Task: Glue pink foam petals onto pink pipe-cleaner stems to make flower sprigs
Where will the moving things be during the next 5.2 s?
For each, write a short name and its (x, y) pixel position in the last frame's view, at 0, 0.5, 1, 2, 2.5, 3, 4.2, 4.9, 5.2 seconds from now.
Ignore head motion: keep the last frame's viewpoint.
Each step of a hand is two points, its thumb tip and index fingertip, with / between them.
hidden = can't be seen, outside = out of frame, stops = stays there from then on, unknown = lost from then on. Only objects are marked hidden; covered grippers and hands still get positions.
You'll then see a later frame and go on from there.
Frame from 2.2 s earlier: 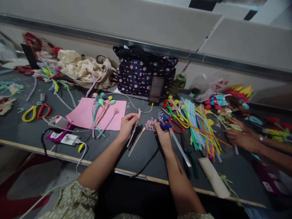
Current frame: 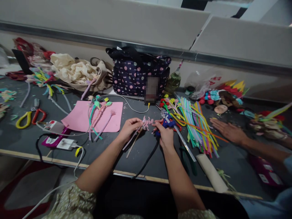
left hand: (144, 123)/(143, 124) (145, 124)/(143, 125) (144, 125)/(145, 124) (146, 128)/(145, 129) (146, 130)/(145, 131) stops
right hand: (156, 122)/(160, 122) (156, 122)/(159, 122) (153, 122)/(157, 122) (154, 122)/(158, 122) (152, 123)/(155, 123) (152, 123)/(154, 123) stops

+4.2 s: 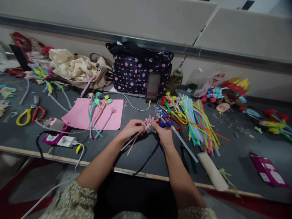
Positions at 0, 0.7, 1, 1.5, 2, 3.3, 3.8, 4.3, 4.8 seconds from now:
blue hot glue gun: (164, 122) (164, 121) (164, 121) (164, 121) (167, 121) (165, 119) (155, 124) stops
pink pipe-cleaner flower stem: (133, 136) (133, 136) (133, 136) (133, 136) (137, 133) (135, 126) (134, 124) stops
left hand: (146, 129)/(146, 130) (146, 130)/(146, 130) (146, 130)/(146, 130) (146, 129)/(146, 130) (146, 123)/(145, 124) (141, 117)/(140, 118) stops
right hand: (152, 122)/(154, 122) (152, 122)/(154, 122) (152, 122)/(154, 122) (152, 122)/(154, 123) (156, 119)/(159, 120) (156, 120)/(159, 121) (147, 126)/(147, 127) stops

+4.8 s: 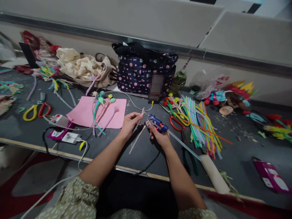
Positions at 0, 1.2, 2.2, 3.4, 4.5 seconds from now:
blue hot glue gun: (157, 123) (157, 124) (157, 124) (162, 121) (168, 120)
pink pipe-cleaner flower stem: (138, 122) (138, 122) (138, 122) (137, 122) (141, 128)
left hand: (143, 116)/(142, 117) (143, 115)/(142, 117) (143, 116)/(142, 116) (142, 115)/(141, 116) (149, 121)/(149, 122)
right hand: (149, 126)/(150, 127) (148, 126)/(150, 128) (148, 126)/(150, 129) (157, 130)/(160, 125) (156, 123)/(159, 122)

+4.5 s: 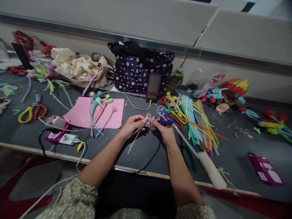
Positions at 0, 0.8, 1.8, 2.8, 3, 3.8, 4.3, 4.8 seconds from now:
left hand: (146, 120)/(146, 121) (147, 122)/(148, 123) (147, 121)/(147, 122) (147, 125)/(145, 127) stops

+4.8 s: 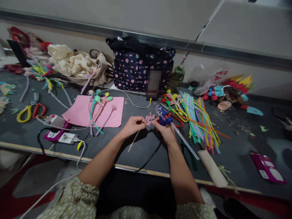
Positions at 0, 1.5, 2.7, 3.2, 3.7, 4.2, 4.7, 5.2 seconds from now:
blue hot glue gun: (165, 118) (170, 117) (162, 117) (159, 117) (160, 117) (155, 120) stops
pink pipe-cleaner flower stem: (141, 125) (135, 123) stops
left hand: (147, 125)/(146, 127) (142, 115)/(141, 116) (139, 113)/(138, 113) stops
right hand: (153, 121)/(155, 122) (158, 117)/(162, 117) (156, 116)/(152, 120) (152, 117)/(150, 120) (154, 117)/(150, 122) (149, 122)/(147, 124) (147, 123)/(147, 126) (147, 123)/(147, 127)

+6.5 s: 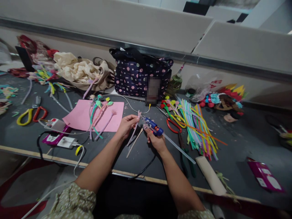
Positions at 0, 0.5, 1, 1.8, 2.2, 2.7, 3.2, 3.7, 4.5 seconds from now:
blue hot glue gun: (153, 127) (153, 126) (153, 126) (165, 122) (153, 124) (157, 122) (163, 123) stops
pink pipe-cleaner flower stem: (135, 128) (134, 128) (134, 128) (133, 129) (133, 128) (133, 129) (135, 130) (135, 132) (136, 137)
left hand: (140, 119)/(138, 119) (140, 118)/(138, 119) (139, 118)/(138, 119) (139, 118)/(137, 118) (139, 118)/(137, 119) (139, 118)/(138, 119) (142, 121)/(140, 120) (143, 122)/(141, 122) (147, 128)/(145, 129)
right hand: (145, 129)/(147, 131) (145, 130)/(146, 131) (145, 130)/(146, 131) (157, 122)/(159, 124) (149, 130)/(152, 127) (151, 127)/(153, 126) (153, 125)/(156, 124) stops

